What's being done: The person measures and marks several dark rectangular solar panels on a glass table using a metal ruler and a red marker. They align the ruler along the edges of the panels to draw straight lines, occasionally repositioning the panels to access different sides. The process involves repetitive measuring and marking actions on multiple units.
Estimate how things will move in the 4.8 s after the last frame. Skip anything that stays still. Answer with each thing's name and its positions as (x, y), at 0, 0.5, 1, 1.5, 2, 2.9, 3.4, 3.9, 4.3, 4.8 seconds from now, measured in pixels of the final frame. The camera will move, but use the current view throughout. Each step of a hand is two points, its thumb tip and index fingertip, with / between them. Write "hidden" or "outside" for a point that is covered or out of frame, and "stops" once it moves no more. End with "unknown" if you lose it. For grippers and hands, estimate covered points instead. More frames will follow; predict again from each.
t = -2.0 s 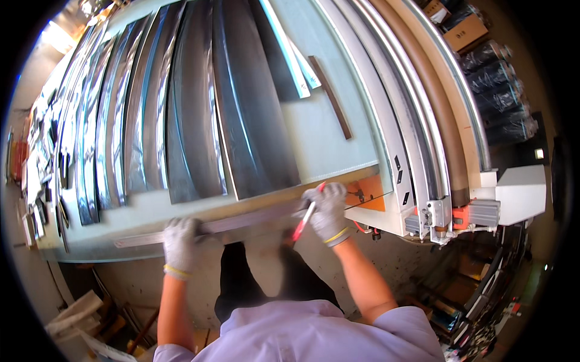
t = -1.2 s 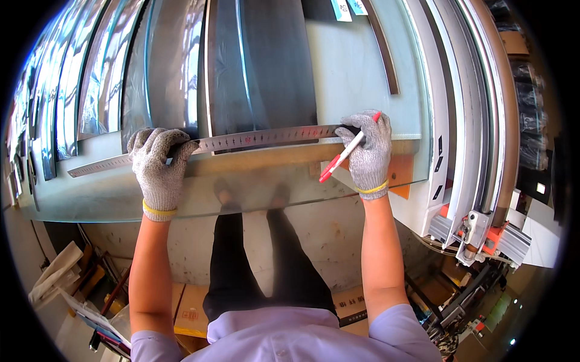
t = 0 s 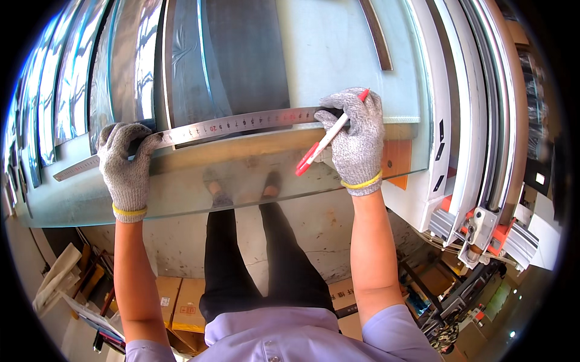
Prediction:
long metal ruler: (178, 136) (179, 136) (180, 136) (189, 133) (187, 133) (188, 133) (189, 134) (190, 135) (163, 125) (121, 108)
red and white marker: (333, 131) (333, 131) (339, 132) (340, 131) (332, 131) (349, 173) (294, 161) (296, 158) (287, 184) (261, 186)
left hand: (155, 138)/(144, 134) (155, 139)/(145, 135) (163, 135)/(155, 133) (180, 136)/(173, 126) (174, 139)/(167, 128) (182, 137)/(172, 130) (185, 136)/(173, 128) (185, 138)/(175, 129) (156, 126)/(145, 123) (107, 113)/(100, 113)
right hand: (315, 116)/(324, 104) (312, 120)/(325, 104) (323, 122)/(332, 104) (325, 121)/(333, 105) (312, 120)/(326, 103) (323, 143)/(315, 114) (260, 144)/(256, 137) (265, 138)/(260, 136) (253, 170)/(253, 157) (238, 162)/(235, 139)

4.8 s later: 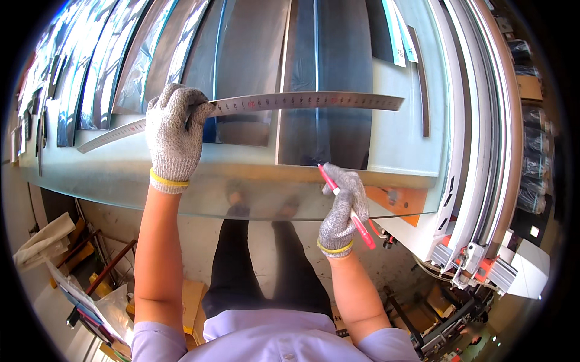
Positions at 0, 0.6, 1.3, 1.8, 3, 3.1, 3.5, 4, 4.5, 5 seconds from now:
long metal ruler: (225, 107) (225, 115) (221, 113) (222, 114) (233, 138) (236, 144) (263, 154) (281, 154) stops
red and white marker: (347, 206) (330, 210) (342, 202) (332, 208) (413, 175) (410, 171) (388, 168) (397, 167) stops
left hand: (205, 105)/(198, 102) (213, 111)/(207, 109) (210, 110)/(204, 108) (206, 111)/(202, 107) (219, 134)/(214, 128) (224, 140)/(219, 134) (245, 151)/(244, 144) (246, 147)/(242, 141) (244, 147)/(238, 141) (243, 145)/(236, 139)
right hand: (334, 187)/(330, 169) (317, 189)/(322, 184) (323, 183)/(329, 177) (315, 188)/(322, 183) (399, 158)/(406, 143) (392, 156)/(401, 141) (368, 162)/(375, 152) (377, 165)/(388, 153) (374, 161)/(384, 154) (375, 161)/(383, 153)

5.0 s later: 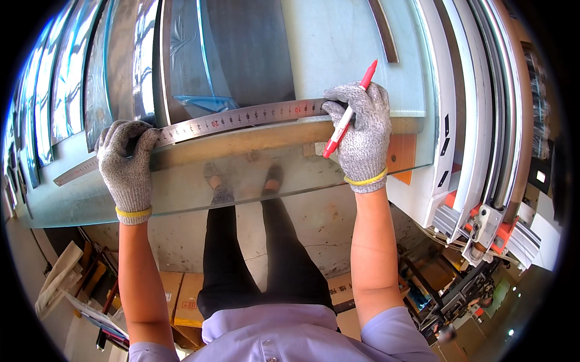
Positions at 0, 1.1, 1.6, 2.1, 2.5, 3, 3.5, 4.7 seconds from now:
red and white marker: (351, 110) (355, 111) (358, 111) (352, 112) (351, 111) (377, 138) (356, 118) (313, 153)
left hand: (153, 133)/(146, 130) (170, 133)/(162, 125) (173, 128)/(168, 122) (175, 133)/(164, 125) (171, 133)/(161, 125) (179, 132)/(167, 127) (175, 135)/(164, 126) (183, 131)/(167, 124)
right hand: (322, 108)/(329, 95) (327, 117)/(334, 94) (330, 117)/(338, 93) (323, 115)/(333, 96) (322, 115)/(333, 95) (345, 126)/(366, 93) (326, 113)/(333, 90) (295, 138)/(292, 120)

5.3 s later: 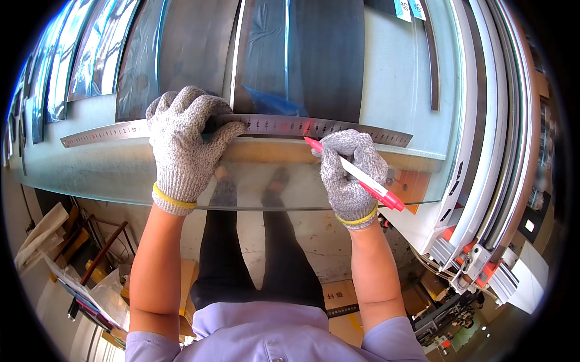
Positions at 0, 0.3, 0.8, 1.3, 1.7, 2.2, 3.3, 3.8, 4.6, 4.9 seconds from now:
long metal ruler: (243, 125) (243, 124) (243, 124) (243, 123) (241, 125) (238, 126) (238, 126) (238, 125) (230, 127) (178, 165)
red and white marker: (355, 172) (356, 173) (349, 172) (354, 173) (353, 179) (294, 178) (292, 175) (293, 175) (379, 154) (343, 200)
left hand: (238, 125)/(223, 115) (236, 126)/(222, 114) (234, 127)/(219, 114) (235, 126)/(221, 116) (233, 123)/(227, 116) (233, 122)/(227, 115) (234, 123)/(227, 115) (233, 124)/(227, 114) (229, 126)/(223, 120) (177, 170)/(168, 164)
right hand: (324, 143)/(329, 145) (323, 146)/(326, 145) (321, 146)/(324, 144) (323, 148)/(326, 150) (325, 151)/(326, 150) (254, 157)/(259, 146) (255, 155)/(259, 145) (253, 157)/(260, 146) (354, 129)/(377, 117) (309, 174)/(336, 166)

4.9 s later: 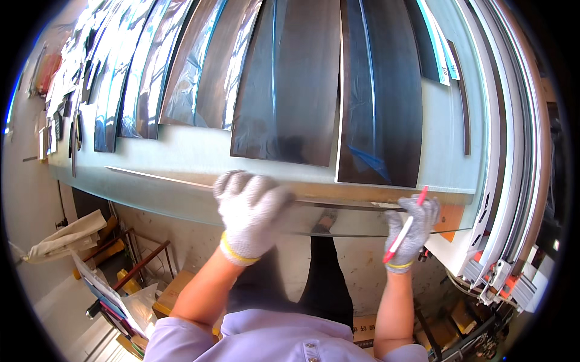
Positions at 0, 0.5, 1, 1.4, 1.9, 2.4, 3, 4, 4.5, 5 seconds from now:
long metal ruler: (286, 198) (242, 140) (246, 144) (239, 144) stops
red and white marker: (406, 226) (375, 178) stops
left hand: (287, 202)/(285, 197) (235, 134)/(228, 131) (233, 140)/(226, 133) (222, 140)/(217, 133) (223, 139)/(218, 133) (229, 141)/(223, 136) (233, 141)/(226, 137) (231, 139)/(228, 135) (238, 148)/(227, 140) (234, 146)/(223, 139)
right hand: (383, 209)/(401, 203) (355, 161)/(368, 148) (351, 166)/(365, 152) (350, 167)/(362, 150) (351, 167)/(362, 150) (352, 168)/(362, 151) (351, 171)/(362, 152) (356, 169)/(364, 150) (355, 172)/(364, 151) (349, 169)/(361, 150)

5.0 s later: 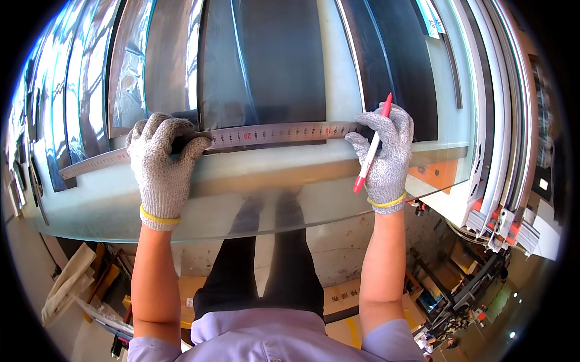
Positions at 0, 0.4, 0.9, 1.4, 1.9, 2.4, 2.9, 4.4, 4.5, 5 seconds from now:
long metal ruler: (213, 139) (212, 139) (212, 139) (214, 139) (216, 139) (216, 140) (207, 163) (209, 187) stops
red and white marker: (373, 144) (372, 144) (374, 143) (348, 184) (328, 176) (326, 176) (344, 207) (282, 196) (283, 194) (284, 202)
left hand: (204, 140)/(188, 134) (202, 140)/(188, 134) (204, 139)/(188, 132) (206, 138)/(191, 133) (208, 139)/(194, 135) (209, 139)/(195, 135) (207, 166)/(193, 160) (213, 185)/(210, 155) stops
right hand: (344, 139)/(358, 117) (348, 138)/(357, 116) (344, 138)/(358, 116) (323, 165)/(320, 148) (295, 153)/(297, 149) (294, 155)/(296, 153) (321, 184)/(319, 169) (266, 177)/(262, 164) (267, 176)/(263, 162) (264, 183)/(259, 173)

